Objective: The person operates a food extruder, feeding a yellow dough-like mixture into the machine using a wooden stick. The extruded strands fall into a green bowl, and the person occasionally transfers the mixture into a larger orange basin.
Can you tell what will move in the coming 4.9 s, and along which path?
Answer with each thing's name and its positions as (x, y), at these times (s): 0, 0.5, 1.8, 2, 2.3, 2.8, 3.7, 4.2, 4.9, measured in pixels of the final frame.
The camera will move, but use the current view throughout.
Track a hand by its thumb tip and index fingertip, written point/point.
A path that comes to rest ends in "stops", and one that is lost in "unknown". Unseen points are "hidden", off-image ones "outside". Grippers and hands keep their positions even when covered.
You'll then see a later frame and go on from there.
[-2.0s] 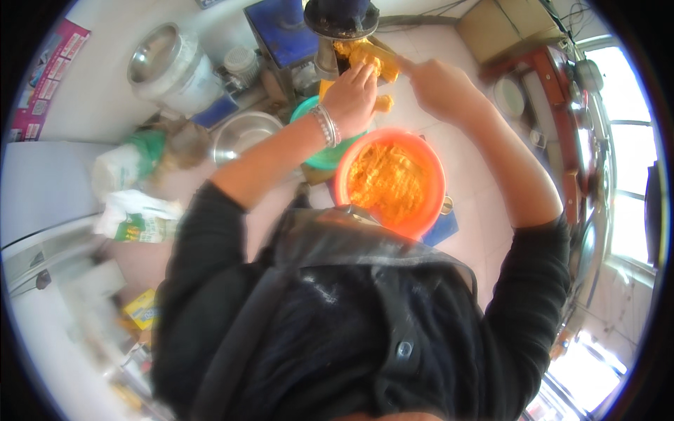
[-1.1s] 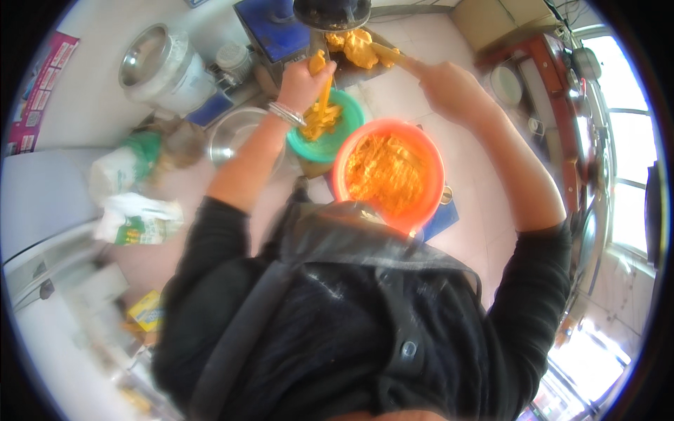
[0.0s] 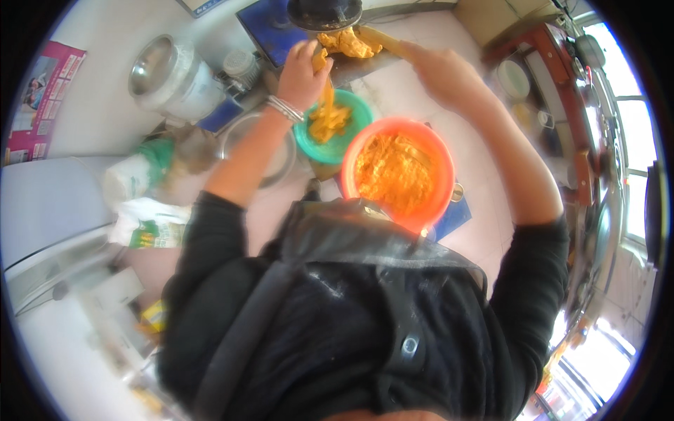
wooden stick: (390, 44) (383, 49) (389, 51) (378, 46) (381, 42) (395, 59) (396, 56) (377, 46) (381, 46)
small piece of yellow dough: (319, 60) (345, 70) (365, 65) (363, 67) (362, 85) (356, 35) hidden hidden hidden
left hand: (332, 63)/(318, 47) (348, 72)/(340, 43) (364, 76)/(365, 51) (366, 72)/(356, 62) (357, 86)/(355, 71) (369, 43)/(366, 45) (357, 45)/(356, 36) (365, 82)/(360, 51) (374, 80)/(360, 58)
right hand: (418, 64)/(398, 44) (407, 70)/(390, 51) (416, 63)/(396, 47) (401, 60)/(379, 44) (405, 50)/(382, 37) (423, 83)/(408, 60) (428, 88)/(416, 64) (402, 73)/(385, 50) (407, 67)/(392, 49)

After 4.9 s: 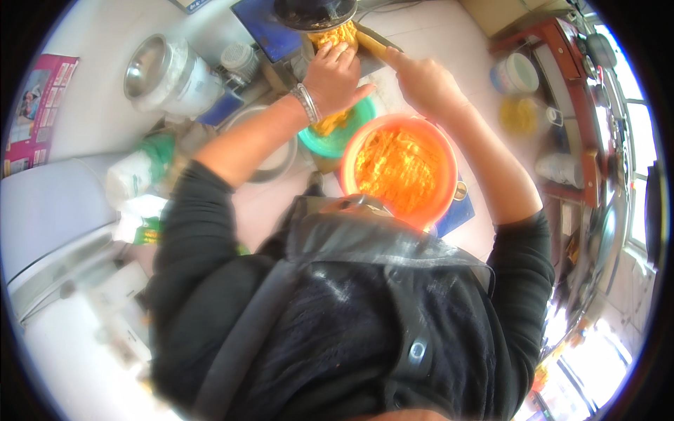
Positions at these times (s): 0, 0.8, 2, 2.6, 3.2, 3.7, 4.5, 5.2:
wooden stick: (377, 48) (369, 43) (385, 57) (377, 45) (445, 184) (480, 248) (518, 185) (499, 177)
left hand: (370, 85)/(354, 61) (365, 82)/(351, 62) (356, 92)/(344, 67) (355, 72)/(371, 44) (331, 63)/(323, 48) (462, 250)/(460, 257) (522, 193)/(521, 194) (503, 184)/(505, 192)
right hand: (405, 72)/(390, 51) (393, 58)/(377, 43) (411, 87)/(391, 60) (380, 72)/(380, 73) (448, 206)/(447, 195) (478, 269)/(482, 256) (553, 215)/(549, 216) (598, 82)/(594, 79)

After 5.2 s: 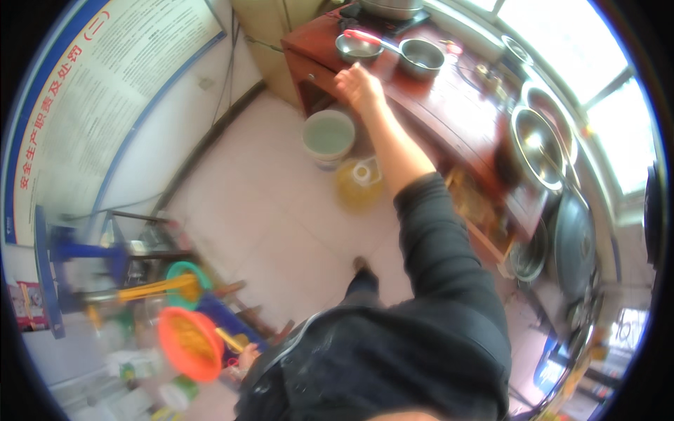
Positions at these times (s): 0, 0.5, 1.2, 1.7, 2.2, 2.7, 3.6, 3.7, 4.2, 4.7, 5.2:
wooden stick: (233, 342) (264, 350) (295, 406) outside outside outside (147, 380) (130, 370) (103, 330) (102, 327) (103, 320)
small steel saucepan with red handle: (417, 57) (421, 59) (359, 191) (259, 344) (262, 370) (253, 362) (247, 370) stops
left hand: (253, 342)/(254, 350) (294, 356)/(292, 352) (313, 406)/(315, 408) outside outside outside (155, 391)/(159, 385) (140, 382)/(141, 376) (114, 337)/(106, 320) (111, 332)/(105, 322) (114, 333)/(107, 326)
right hand: (355, 64)/(347, 68) (378, 39)/(372, 39) (353, 199)/(363, 201) (292, 362)/(293, 359) (292, 392)/(292, 387) (270, 384)/(272, 384) (160, 393)/(159, 389) (141, 382)/(138, 375) (112, 343)/(107, 334) (108, 337)/(105, 328) (105, 325)/(104, 318)

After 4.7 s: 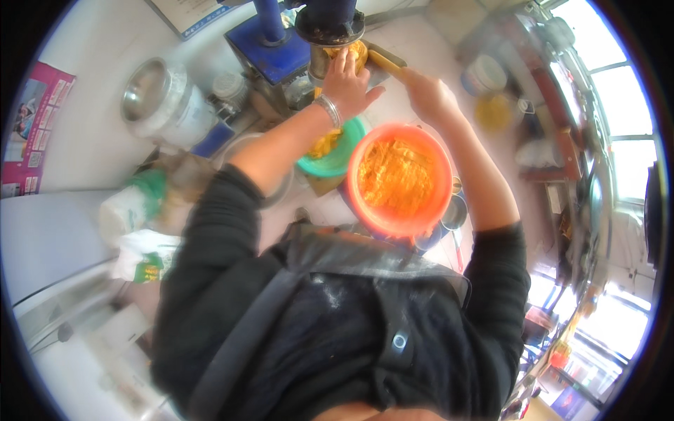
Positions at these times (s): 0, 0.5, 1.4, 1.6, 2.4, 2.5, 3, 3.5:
wooden stick: (390, 66) (383, 61) (381, 62) (379, 60) (385, 62) (383, 66) (376, 60) (371, 59)
right hand: (412, 84)/(401, 71) (400, 68)/(386, 61) (411, 80)/(394, 63) (408, 77)/(390, 60) (416, 78)/(399, 62) (416, 85)/(399, 68) (404, 79)/(388, 60) (397, 80)/(382, 61)

